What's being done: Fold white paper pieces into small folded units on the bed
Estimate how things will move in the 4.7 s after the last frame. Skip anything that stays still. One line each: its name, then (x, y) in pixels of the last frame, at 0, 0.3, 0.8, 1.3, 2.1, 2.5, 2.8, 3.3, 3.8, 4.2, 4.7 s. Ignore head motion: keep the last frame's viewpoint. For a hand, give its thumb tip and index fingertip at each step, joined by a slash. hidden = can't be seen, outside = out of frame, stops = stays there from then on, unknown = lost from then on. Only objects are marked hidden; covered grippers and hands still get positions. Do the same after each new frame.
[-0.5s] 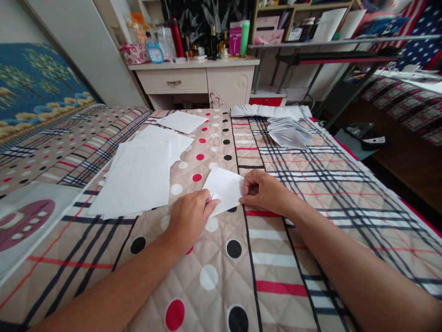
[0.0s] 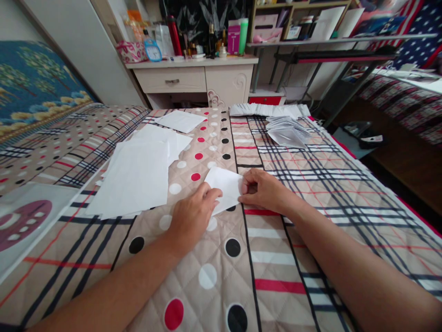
left hand: (214, 201)/(220, 197) (214, 206)/(236, 206) (211, 205)/(230, 201) (207, 219)/(226, 202) (231, 237)/(230, 212) (246, 240)/(237, 217) (238, 238)/(230, 213) (211, 222)/(220, 212) (199, 199)/(203, 205) (212, 201)/(210, 196) (209, 197)/(215, 189)
right hand: (242, 198)/(246, 195) (242, 197)/(245, 195) (236, 202)/(244, 194) (236, 202)/(244, 194) (240, 200)/(245, 195) (239, 200)/(245, 196) (239, 200)/(245, 196) (239, 197)/(243, 190) (245, 180)/(244, 170) (247, 181)/(241, 178) (248, 183)/(241, 173)

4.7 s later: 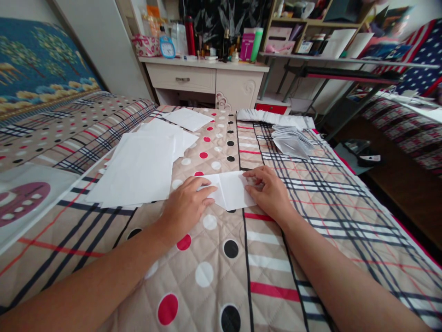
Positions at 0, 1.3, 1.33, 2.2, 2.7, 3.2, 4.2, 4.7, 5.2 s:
left hand: (211, 197)/(218, 189) (214, 186)/(213, 186) (214, 186)/(213, 187) (217, 198)/(215, 200) (227, 204)/(217, 194) (189, 182)/(191, 183) (230, 215)/(226, 201) (218, 200)/(224, 199) (216, 205)/(221, 208)
right hand: (250, 186)/(244, 176) (240, 190)/(221, 182) (240, 191)/(220, 184) (237, 195)/(220, 188) (233, 196)/(218, 187) (238, 194)/(218, 188) (251, 179)/(238, 175) (251, 188)/(235, 193) (239, 209)/(230, 210)

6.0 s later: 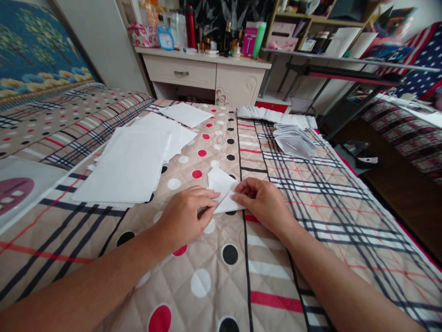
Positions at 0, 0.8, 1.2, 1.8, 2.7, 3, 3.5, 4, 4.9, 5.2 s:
left hand: (212, 206)/(221, 207) (217, 208)/(220, 208) (217, 208)/(225, 207) (217, 208)/(226, 208) (219, 208)/(226, 209) (219, 208)/(226, 209) (207, 200)/(225, 204) (219, 205)/(224, 206) stops

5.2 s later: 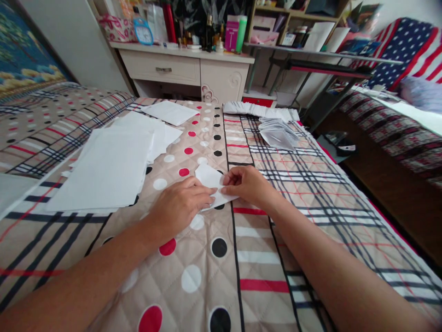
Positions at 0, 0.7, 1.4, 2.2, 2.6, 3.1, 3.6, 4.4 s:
left hand: (208, 202)/(214, 204) (205, 201)/(215, 203) (205, 201)/(215, 204) (208, 202)/(215, 202) (206, 209)/(215, 198) (201, 216)/(216, 197) (210, 201)/(214, 201) (209, 209)/(212, 208)
right hand: (221, 191)/(224, 188) (229, 198)/(230, 192) (244, 205)/(247, 200) (218, 202)/(218, 201) (208, 206)/(218, 201) (201, 206)/(216, 204) (243, 196)/(245, 186) (191, 218)/(207, 184)

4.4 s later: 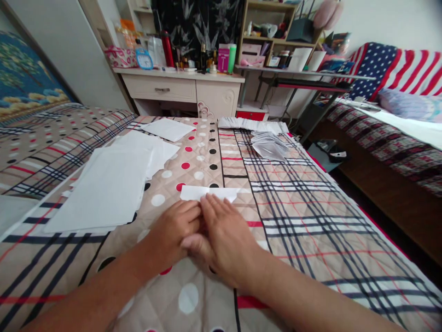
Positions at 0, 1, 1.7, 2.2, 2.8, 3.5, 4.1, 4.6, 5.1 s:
left hand: (206, 223)/(208, 221) (211, 223)/(213, 219) (211, 223)/(220, 216) (211, 224)/(220, 216) (211, 224)/(218, 216) (211, 224)/(218, 217) (204, 224)/(211, 223) (203, 216)/(213, 218) (210, 211)/(208, 211)
right hand: (187, 233)/(203, 197) (230, 201)/(229, 201) (230, 201)/(233, 207) (228, 203)/(238, 207) (235, 206)/(239, 209) (246, 198)/(247, 195) (222, 208)/(222, 202) (216, 203)/(215, 204) (215, 197)/(220, 187)

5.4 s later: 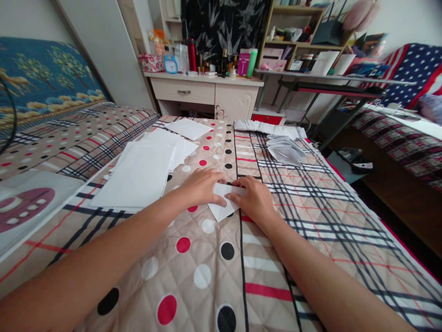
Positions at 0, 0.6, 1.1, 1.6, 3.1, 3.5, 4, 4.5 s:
left hand: (225, 204)/(226, 183) (222, 200)/(222, 184) (222, 200)/(218, 190) (220, 198)/(221, 194) (219, 208)/(219, 211) (221, 213)/(220, 214) (219, 217)/(220, 217) (223, 223)/(228, 211)
right hand: (229, 194)/(233, 185) (234, 193)/(230, 185) (236, 193)/(232, 192) (232, 196)/(227, 196) (232, 199)/(226, 204) (246, 200)/(240, 198) (240, 190)/(242, 195) (231, 198)/(229, 196)

